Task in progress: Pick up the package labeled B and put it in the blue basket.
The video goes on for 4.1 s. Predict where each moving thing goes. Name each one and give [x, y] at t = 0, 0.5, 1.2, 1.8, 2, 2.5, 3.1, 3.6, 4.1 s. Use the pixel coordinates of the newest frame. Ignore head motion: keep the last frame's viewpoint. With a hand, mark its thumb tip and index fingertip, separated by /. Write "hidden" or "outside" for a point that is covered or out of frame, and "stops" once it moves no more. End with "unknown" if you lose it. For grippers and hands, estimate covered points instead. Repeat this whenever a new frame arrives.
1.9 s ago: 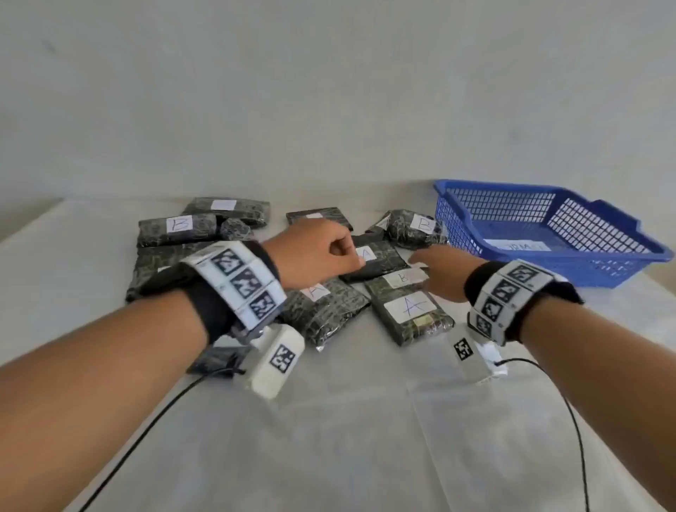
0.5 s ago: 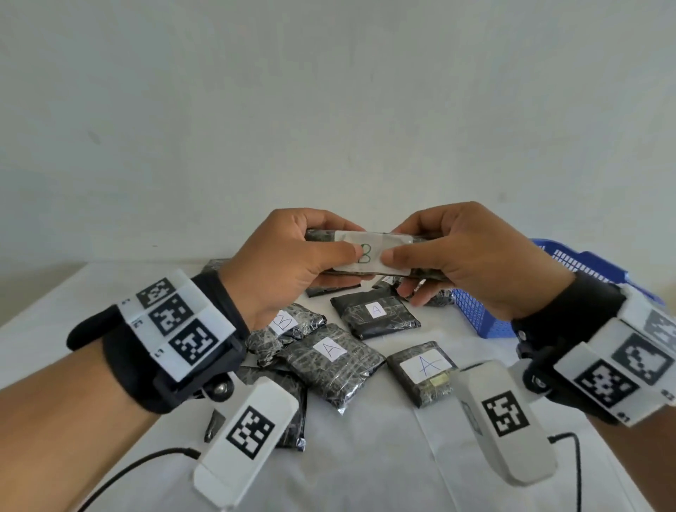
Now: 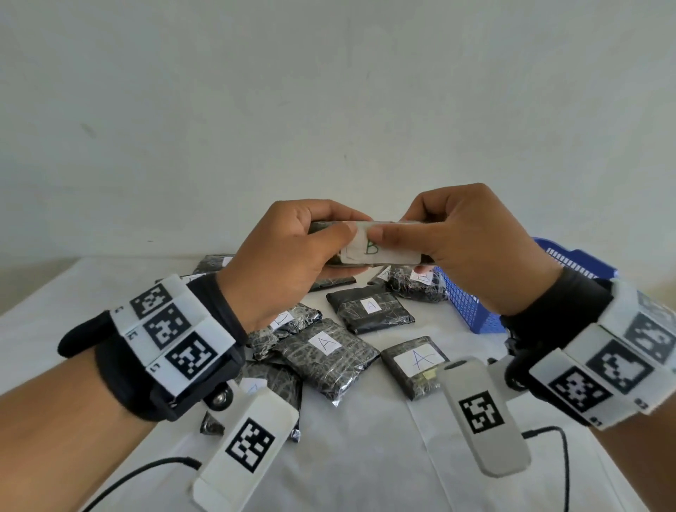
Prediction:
slim dark wrapped package labeled B: [375, 243] [371, 245] [369, 252] [383, 255] [381, 250] [382, 259] [372, 249] [376, 251] [368, 256]
left hand: [350, 230]/[368, 234] [342, 235]/[366, 232] [345, 249]/[355, 234] [349, 252]/[360, 233] [351, 246]/[359, 226] [344, 245]/[365, 238] [361, 269]/[353, 233] [364, 263]/[364, 238] [344, 262]/[352, 247]
right hand: [368, 227]/[402, 247] [369, 230]/[405, 251] [401, 263]/[381, 247] [434, 251]/[404, 238] [447, 239]/[409, 227] [439, 276]/[416, 237] [376, 268]/[396, 239] [377, 255]/[404, 247] [404, 254]/[397, 229]

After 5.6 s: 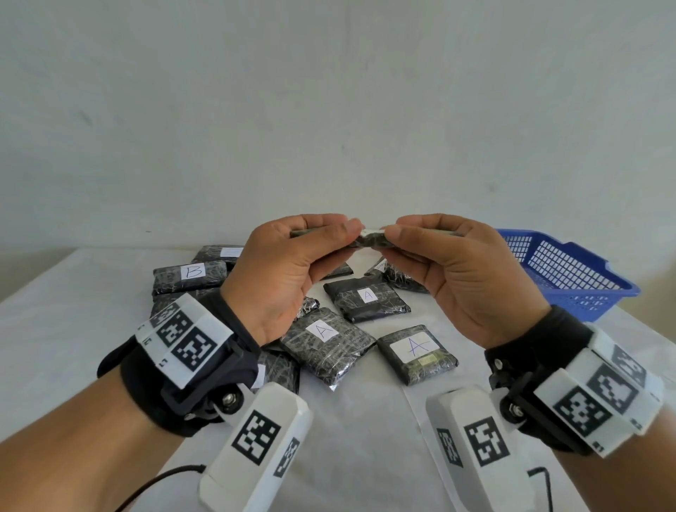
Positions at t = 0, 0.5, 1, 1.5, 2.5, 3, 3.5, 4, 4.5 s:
slim dark wrapped package labeled B: [371, 239] [370, 235] [372, 232] [372, 228] [356, 224] [362, 226] [361, 233] [368, 240] [370, 240]
left hand: [347, 225]/[349, 220] [343, 223]/[350, 220] [323, 207]/[342, 221] [320, 211]/[342, 225] [336, 215]/[349, 222] [305, 195]/[334, 206] [303, 206]/[336, 220] [326, 214]/[346, 227] [348, 240]/[357, 227]
right hand: [402, 231]/[393, 221] [399, 225]/[390, 217] [424, 222]/[398, 228] [435, 224]/[403, 226] [378, 213]/[382, 233] [418, 214]/[401, 209] [422, 212]/[401, 214] [399, 237]/[393, 222] [375, 246]/[386, 231]

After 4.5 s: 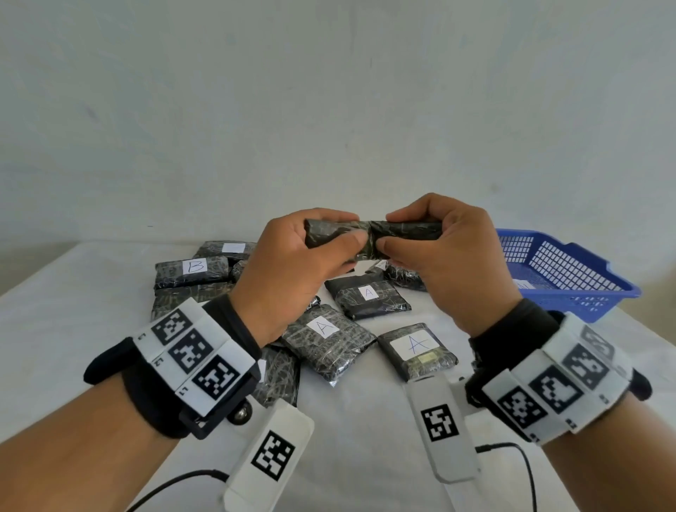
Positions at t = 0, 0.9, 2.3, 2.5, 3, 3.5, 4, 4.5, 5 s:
slim dark wrapped package labeled B: [373, 236] [355, 236] [373, 208] [371, 212] [375, 208] [374, 212] [375, 199] [378, 217] [375, 225]
left hand: [350, 237]/[359, 224] [348, 242]/[347, 227] [324, 186]/[338, 198] [336, 190]/[344, 197] [348, 192]/[347, 195] [326, 185]/[345, 204] [311, 185]/[329, 201] [361, 205]/[372, 218] [369, 213]/[367, 222]
right hand: [377, 243]/[388, 228] [360, 248]/[374, 231] [426, 199]/[412, 202] [413, 197]/[409, 197] [387, 201]/[413, 192] [405, 197]/[406, 197] [422, 202]/[406, 191] [395, 211]/[377, 216] [383, 213]/[379, 224]

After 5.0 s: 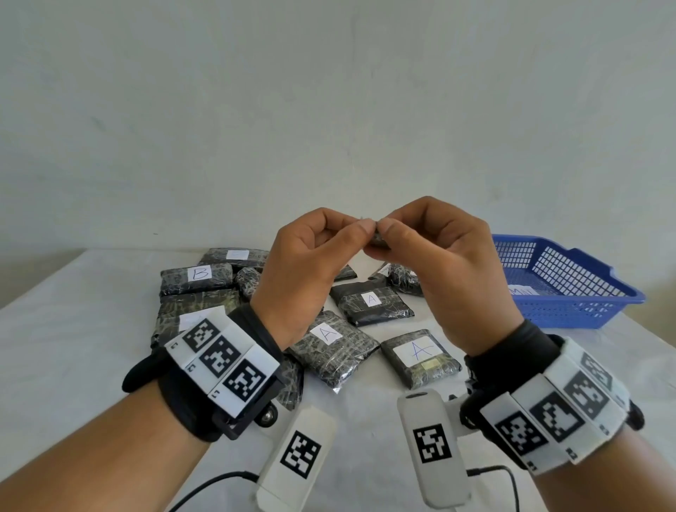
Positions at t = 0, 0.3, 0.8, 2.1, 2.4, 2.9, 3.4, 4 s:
slim dark wrapped package labeled B: [377, 234] [376, 234] [367, 269] [377, 235] [378, 240] [377, 240] [383, 252] [488, 224]
left hand: [371, 223]/[370, 231] [369, 217]/[368, 235] [350, 241]/[353, 236] [361, 228]/[371, 223] [364, 237]/[367, 225] [363, 242]/[369, 229] [373, 285]/[361, 239] [461, 244]/[447, 246]
right hand: [386, 222]/[381, 233] [385, 225]/[384, 233] [380, 305]/[369, 268] [396, 235]/[388, 227] [397, 244]/[389, 230] [390, 252]/[388, 232] [392, 252]/[413, 222] [514, 225]/[519, 222]

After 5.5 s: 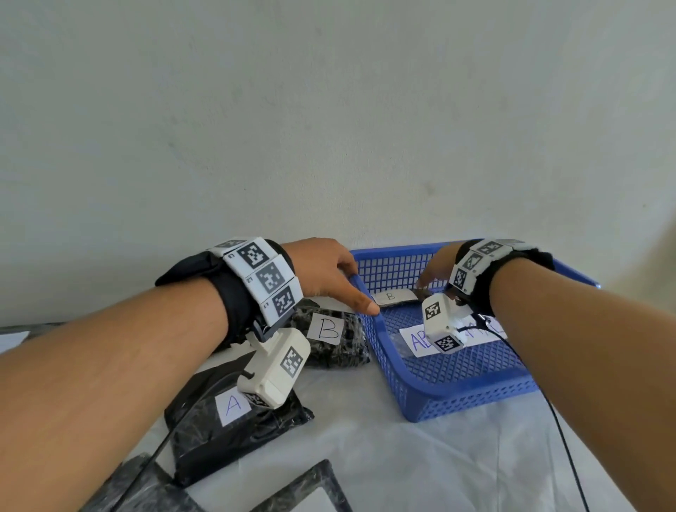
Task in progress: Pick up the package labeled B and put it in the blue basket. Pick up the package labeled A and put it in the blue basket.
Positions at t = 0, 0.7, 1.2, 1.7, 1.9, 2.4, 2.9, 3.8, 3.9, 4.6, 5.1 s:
slim dark wrapped package labeled B: [401, 298] [396, 328] stops
square dark package with large A label and yellow sticker: [308, 498] [308, 498] [287, 401] [55, 318] [59, 337] [55, 381] [36, 394] [67, 379] [62, 373] [80, 365] [93, 348]
left hand: [376, 302]/[358, 272] [185, 396]/[179, 376] [110, 480]/[133, 464] outside outside outside unknown
right hand: [420, 282]/[433, 273] outside/[309, 464] [235, 443]/[262, 415] outside outside outside outside outside outside outside [5, 346]/outside

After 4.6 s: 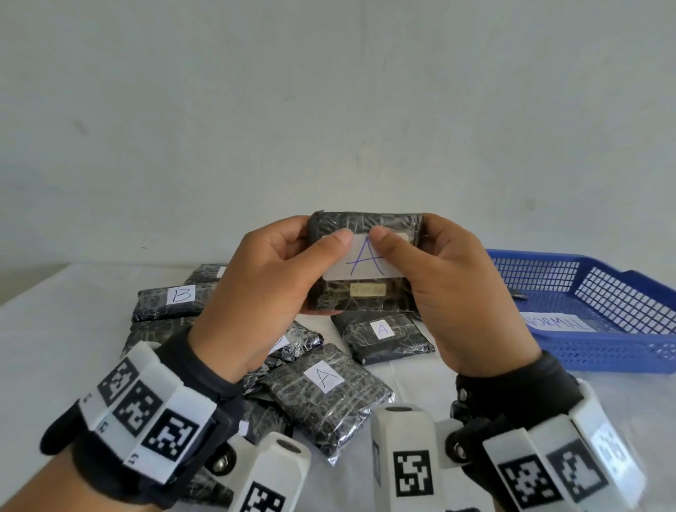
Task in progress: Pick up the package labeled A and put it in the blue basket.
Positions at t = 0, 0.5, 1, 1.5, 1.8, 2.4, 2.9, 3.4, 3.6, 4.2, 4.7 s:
square dark package with large A label and yellow sticker: [365, 261] [368, 255] [358, 238] [360, 229] [355, 225] [359, 219] [362, 228] [366, 228] [357, 228] [362, 233] [361, 226]
left hand: [341, 241]/[353, 234] [333, 245]/[348, 227] [334, 239]/[330, 192] [333, 238]/[309, 180] [319, 231]/[305, 181] [333, 238]/[301, 176] [322, 233]/[338, 212] [322, 223]/[333, 221] [332, 226]/[339, 221] [345, 235]/[349, 231] [320, 210]/[337, 221]
right hand: [379, 228]/[375, 238] [403, 226]/[387, 229] [376, 224]/[388, 194] [378, 228]/[411, 198] [405, 224]/[401, 191] [368, 231]/[402, 178] [390, 256]/[403, 185] [390, 217]/[375, 219] [382, 211]/[363, 221] [360, 224]/[355, 232] [414, 220]/[377, 234]

